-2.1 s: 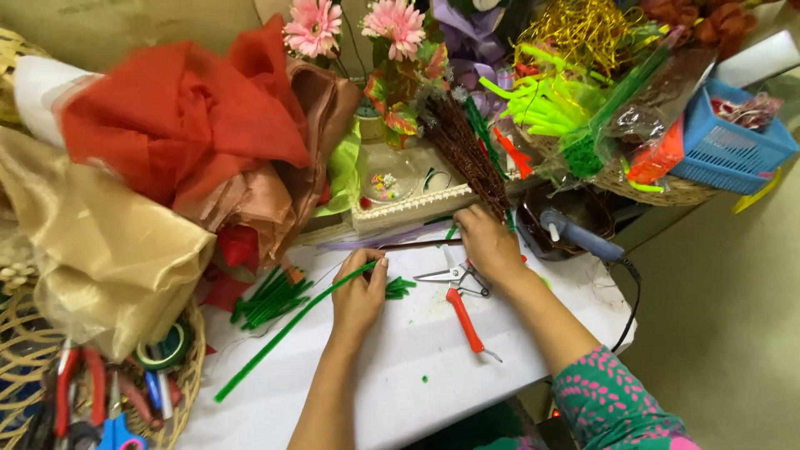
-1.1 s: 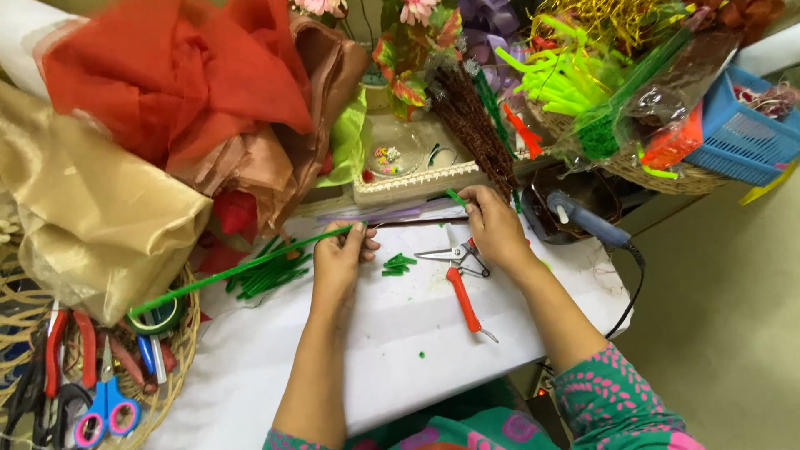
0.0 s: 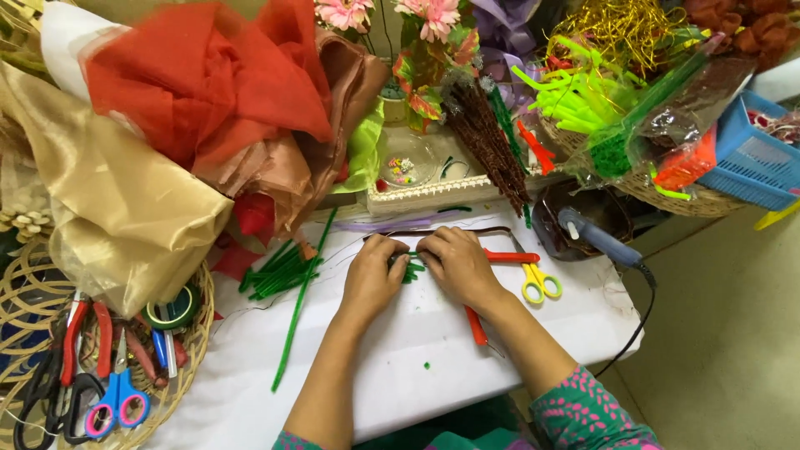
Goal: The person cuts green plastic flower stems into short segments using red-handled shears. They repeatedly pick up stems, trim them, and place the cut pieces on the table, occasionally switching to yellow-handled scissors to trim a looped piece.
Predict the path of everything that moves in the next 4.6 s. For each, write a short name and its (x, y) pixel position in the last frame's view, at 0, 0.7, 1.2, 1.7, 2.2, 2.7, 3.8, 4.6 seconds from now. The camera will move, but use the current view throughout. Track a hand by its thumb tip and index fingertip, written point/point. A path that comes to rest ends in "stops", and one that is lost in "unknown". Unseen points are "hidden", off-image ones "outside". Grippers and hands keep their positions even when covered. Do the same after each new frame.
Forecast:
short green pipe cleaner piece: (408, 255) (402, 238) (401, 241) (417, 253) (416, 254) (417, 254) (422, 254) (419, 241)
left hand: (405, 259)/(407, 251) (389, 247)/(395, 237) (385, 247)/(395, 237) (405, 257)/(415, 246) (409, 258)/(417, 247) (412, 258)/(419, 248) (414, 254)/(419, 256) (404, 250)/(412, 254)
right hand: (424, 254)/(419, 250) (420, 276)/(424, 272) (423, 265)/(421, 260) (429, 250)/(425, 244) (426, 252)/(423, 245) (426, 251)/(425, 247) (430, 250)/(427, 249) (470, 307)/(485, 249)

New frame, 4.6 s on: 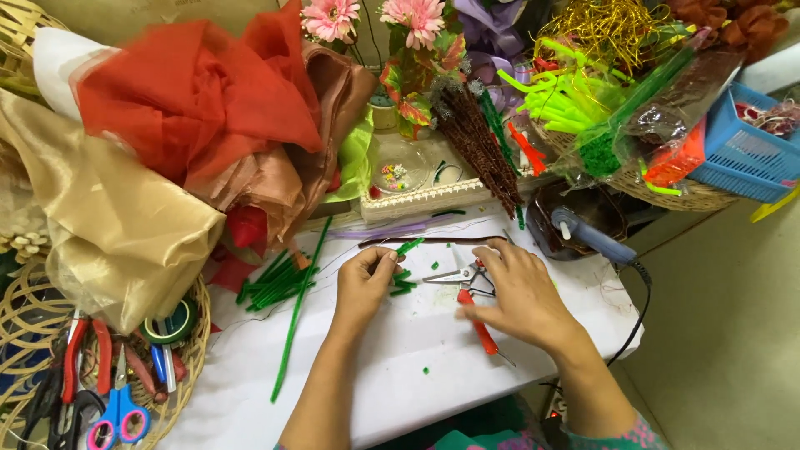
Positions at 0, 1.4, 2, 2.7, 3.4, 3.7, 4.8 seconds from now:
red-handled shears: (475, 288) (455, 288) (439, 288) (436, 289) (455, 288) (464, 287) (482, 259)
short green pipe cleaner piece: (409, 246) (406, 245) (408, 249) (406, 251) (401, 250) (387, 241) hidden
left hand: (394, 257)/(403, 260) (392, 253)/(400, 259) (394, 256)/(399, 261) (394, 256)/(399, 261) (389, 254)/(396, 259) (374, 246)/(379, 248) (398, 284)/(395, 270)
right hand: (462, 311)/(475, 252) (446, 312)/(441, 280) (425, 305)/(420, 282) (420, 308)/(414, 292) (444, 305)/(442, 285) (463, 310)/(468, 272) (426, 271)/(426, 273)

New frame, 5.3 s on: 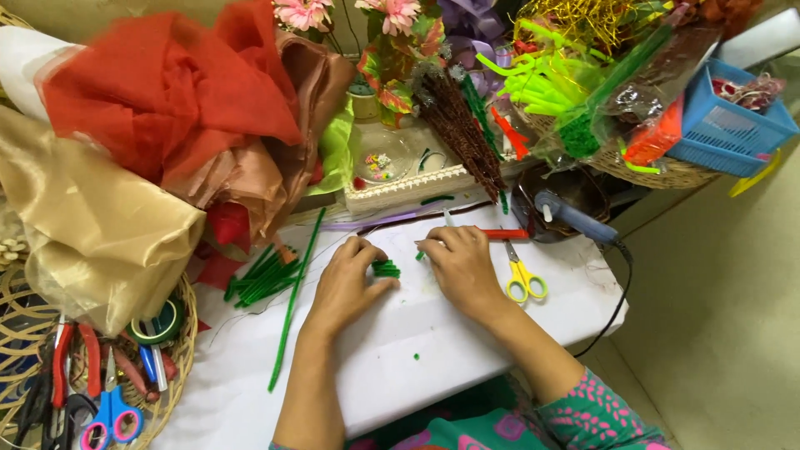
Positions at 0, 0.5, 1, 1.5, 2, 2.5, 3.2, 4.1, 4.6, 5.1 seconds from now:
red-handled shears: (470, 244) (466, 255) (469, 262) (458, 244) stops
left hand: (394, 284)/(384, 262) (384, 257)/(376, 252) (404, 263)/(403, 262) (427, 266)/(422, 234) (323, 308)/(319, 279) (292, 322)/(291, 318) (281, 322)/(279, 307) (252, 329)/(234, 299) (249, 317)/(230, 296) (233, 319)/(232, 294)
right hand: (430, 251)/(421, 250) (500, 246)/(490, 230) (502, 260)/(500, 254) (499, 256)/(496, 246) (491, 250)/(489, 224) (494, 305)/(493, 284) stops

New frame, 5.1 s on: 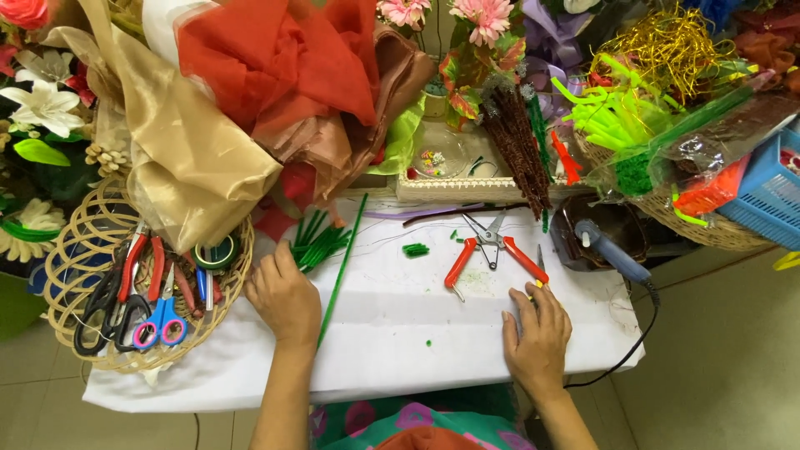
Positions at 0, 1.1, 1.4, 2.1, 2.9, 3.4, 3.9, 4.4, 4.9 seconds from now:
long green pipe cleaner: (341, 274) (341, 274) (341, 274) (341, 274) (345, 288) (342, 300) (342, 305) (342, 311) (414, 332)
medium green pipe cleaner piece: hidden hidden hidden hidden hidden hidden hidden (363, 253) (444, 293)
left hand: (280, 264)/(284, 242) (382, 275)/(395, 256) (385, 276)/(392, 260) (351, 249)/(346, 231) (356, 268)/(355, 264) (347, 283)/(345, 276) (325, 255)/(314, 257) (354, 276)/(356, 284) (430, 313)/(426, 325)
right hand: (507, 315)/(513, 294) (508, 316)/(514, 293) (508, 316)/(514, 294) (508, 319)/(513, 295) (509, 320)/(516, 295) (509, 317)/(516, 292) (510, 317)/(516, 292) (510, 315)/(517, 293) (447, 292)/(447, 269)

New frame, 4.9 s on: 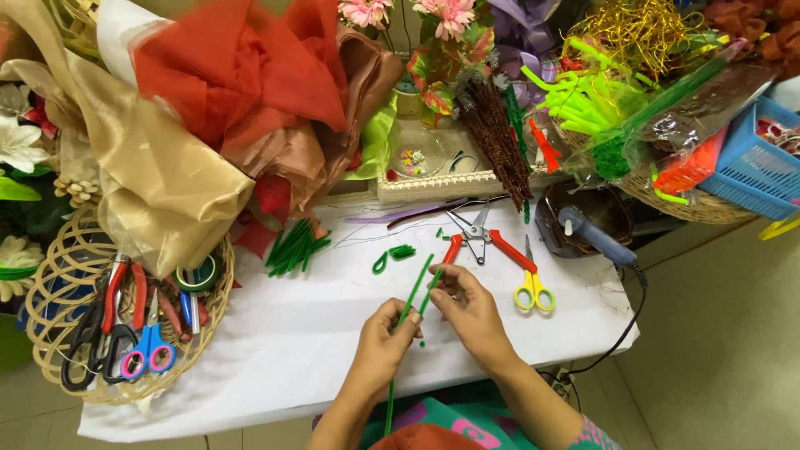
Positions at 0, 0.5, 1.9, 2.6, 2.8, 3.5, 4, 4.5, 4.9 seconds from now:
yellow-handled scissors: (532, 281) (532, 281) (532, 281) (532, 281) (532, 281) hidden hidden (560, 307) (520, 249)
long green pipe cleaner: (399, 337) (408, 342) (429, 341) (421, 298) (423, 278) (403, 259) (390, 254) (394, 257) (404, 265)
medium green pipe cleaner piece: (429, 294) (435, 293) (441, 281) (403, 233) (400, 210) (391, 203) (365, 205) (367, 208) (381, 213)
left hand: (417, 315)/(414, 327) (416, 313)/(429, 330) (440, 288)/(442, 283) (408, 238)/(411, 236) (405, 214)/(408, 211) (396, 205)/(399, 205) (370, 206)/(375, 207) (372, 210)/(375, 211) (385, 216)/(389, 216)
right hand: (432, 292)/(430, 269) (436, 280)/(429, 263) (436, 267)/(440, 267) (474, 258)/(486, 235) (439, 271)/(486, 237) (461, 266)/(492, 228) (495, 282)/(514, 258) (544, 326)/(568, 305) (513, 258)/(522, 243)

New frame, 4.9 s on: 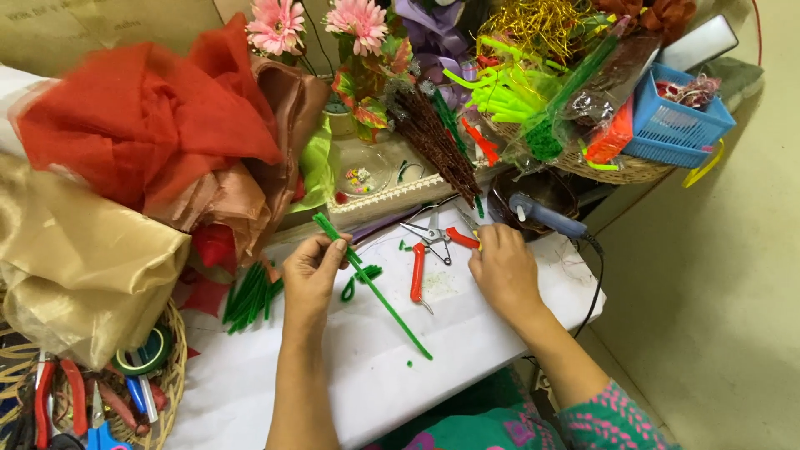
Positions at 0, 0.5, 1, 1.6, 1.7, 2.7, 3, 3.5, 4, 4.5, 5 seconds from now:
red-handled shears: (439, 246) (439, 246) (439, 246) (439, 246) (439, 246) (444, 265) (466, 272) (434, 307) (401, 321) (377, 286) (380, 280)
yellow-handled scissors: (482, 245) (465, 226) (463, 227) (464, 244) stops
long green pipe cleaner: (372, 288) (371, 286) (370, 286) (365, 286) (367, 286) (366, 283) (367, 283) (374, 272) (382, 261) (388, 243) (397, 233)
right hand: (478, 254)/(482, 237) (460, 241)/(461, 230) (465, 248)/(460, 238) (414, 275)/(452, 234) (394, 283)/(440, 233) (459, 300)/(455, 248) (480, 310)/(470, 251) (457, 320)/(415, 300) (404, 331)/(369, 321) (371, 297)/(356, 285) (372, 292)/(361, 279)

